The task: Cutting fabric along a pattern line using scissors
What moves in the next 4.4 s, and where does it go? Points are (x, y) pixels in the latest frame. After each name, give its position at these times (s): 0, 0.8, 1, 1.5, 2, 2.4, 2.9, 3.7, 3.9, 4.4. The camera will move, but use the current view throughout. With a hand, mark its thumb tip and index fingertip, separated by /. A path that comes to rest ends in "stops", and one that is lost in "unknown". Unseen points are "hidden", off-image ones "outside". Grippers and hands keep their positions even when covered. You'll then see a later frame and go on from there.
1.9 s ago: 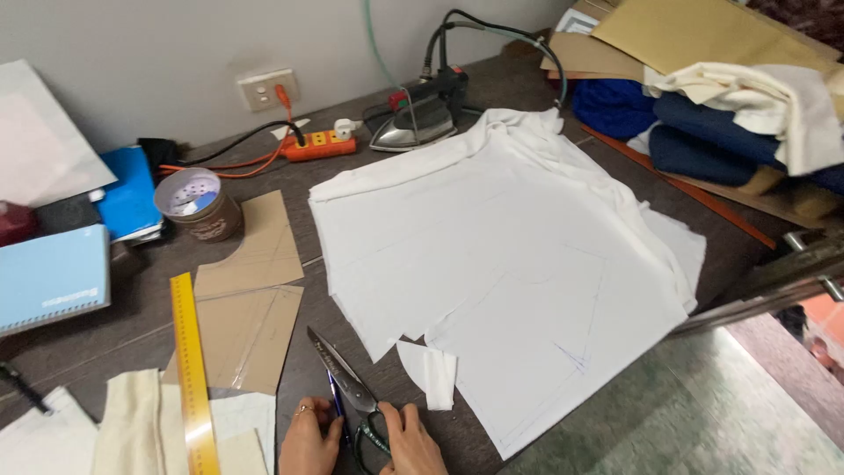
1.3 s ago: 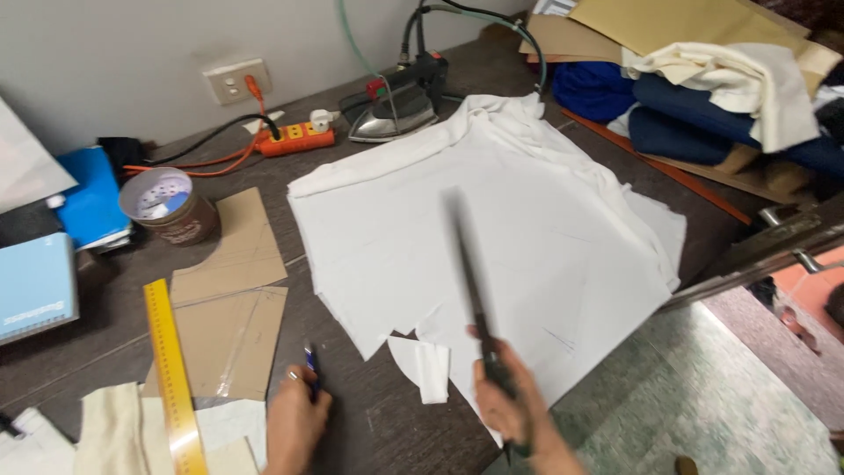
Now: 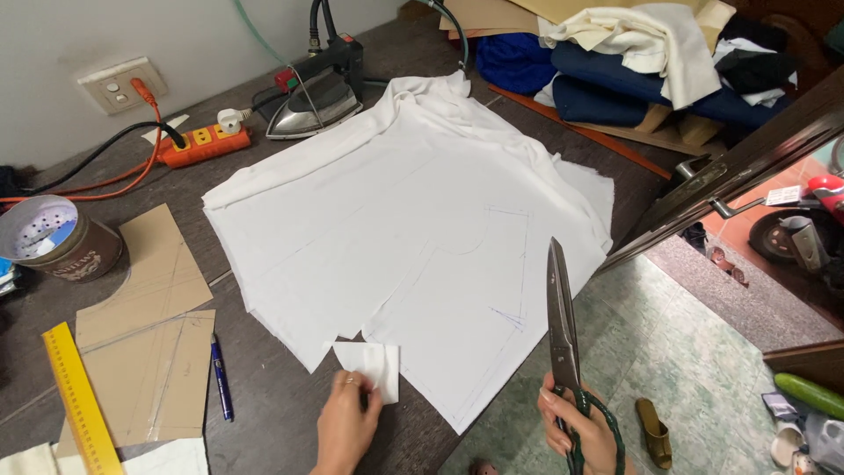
large scissors with green handles: (566, 369) (556, 368) (549, 368) (546, 373) (560, 380) (562, 383) (561, 385) (594, 405) (583, 392) outside
small white fabric scrap: (372, 367) (262, 427) (246, 426) stops
left hand: (379, 392)/(369, 396) (189, 398)/(182, 408) (296, 388)/(302, 378) (353, 346)/(365, 329) (335, 352)/(350, 343) (346, 363)/(357, 353) (343, 365)/(347, 341) (353, 368)/(348, 365) (356, 375)/(351, 372) (363, 369)/(353, 371)
right hand: (552, 390)/(541, 384) (541, 391)/(531, 384) (536, 391)/(523, 383) (535, 404)/(526, 397) (552, 406)/(540, 397) (553, 407)/(540, 401) (550, 408)/(538, 400) (563, 407)/(567, 414) (568, 381)/(562, 411) (522, 461)/outside

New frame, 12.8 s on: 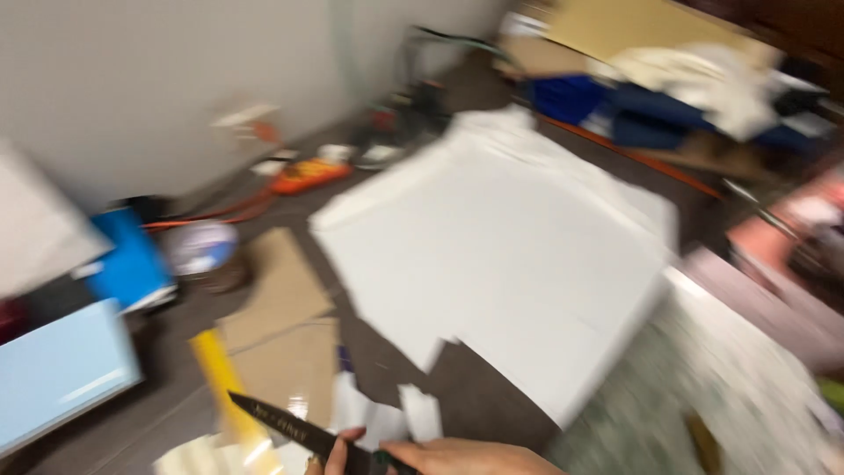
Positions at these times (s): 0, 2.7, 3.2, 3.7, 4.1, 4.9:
large scissors with green handles: (346, 451) hidden outside outside outside outside
left hand: (336, 441)/(361, 434) (547, 396)/(556, 388) stops

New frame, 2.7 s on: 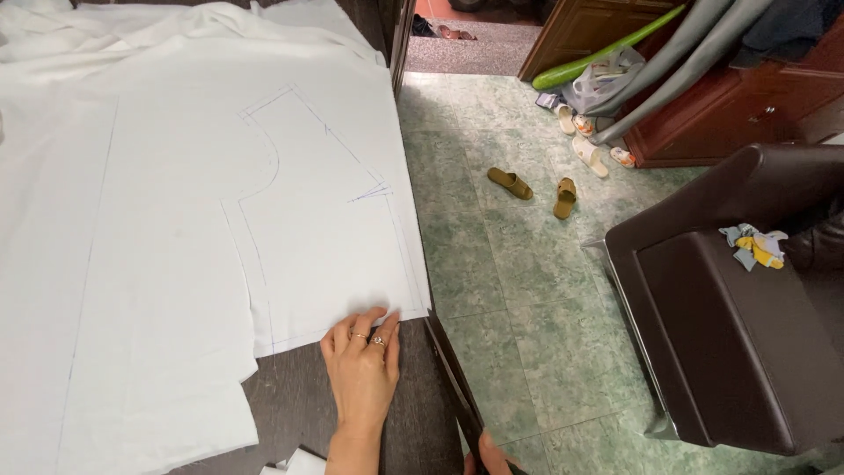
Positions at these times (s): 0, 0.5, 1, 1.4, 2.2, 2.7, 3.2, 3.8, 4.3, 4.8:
large scissors with green handles: hidden (460, 405) (459, 404) (457, 404) (457, 402) (455, 404) (449, 391) (454, 396) (441, 378) (442, 374)

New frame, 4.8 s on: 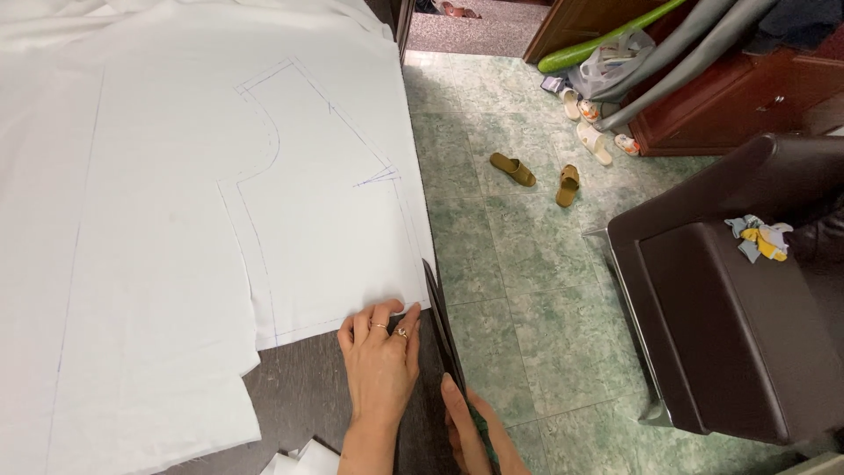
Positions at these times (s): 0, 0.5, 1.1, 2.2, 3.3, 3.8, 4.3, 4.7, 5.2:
large scissors with green handles: (451, 367) (448, 353) (448, 354) (447, 339) (440, 316) (438, 307) (440, 304) (436, 292) (436, 291)
right hand: (434, 391)/(428, 391) (441, 358)/(434, 369) (457, 382)/(462, 375) (443, 379)/(432, 358) (431, 312)/(438, 357) (426, 305)/(435, 346) (428, 303)/(430, 344) (421, 287)/(438, 333) (423, 287)/(439, 329)

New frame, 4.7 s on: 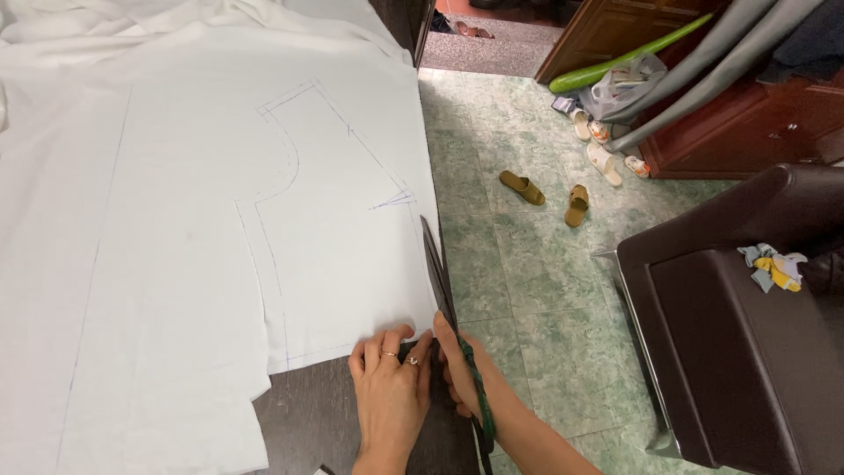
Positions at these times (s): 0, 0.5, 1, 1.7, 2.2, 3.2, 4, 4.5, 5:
large scissors with green handles: (450, 317) (450, 316) (446, 306) (443, 296) (441, 295) (483, 288) (480, 267) (471, 260) (479, 253)
left hand: (426, 354)/(429, 331) (426, 357)/(428, 333) (426, 357)/(429, 334) (426, 360)/(428, 338) (425, 362)/(427, 342) (431, 358)/(430, 332) (441, 341)/(437, 307) stops
right hand: (435, 312)/(450, 359) (437, 311)/(451, 355) (436, 300)/(444, 345) (433, 287)/(439, 334) (430, 284)/(441, 335) (470, 275)/(486, 327) (469, 265)/(490, 308) (466, 265)/(480, 304) (469, 253)/(491, 288)

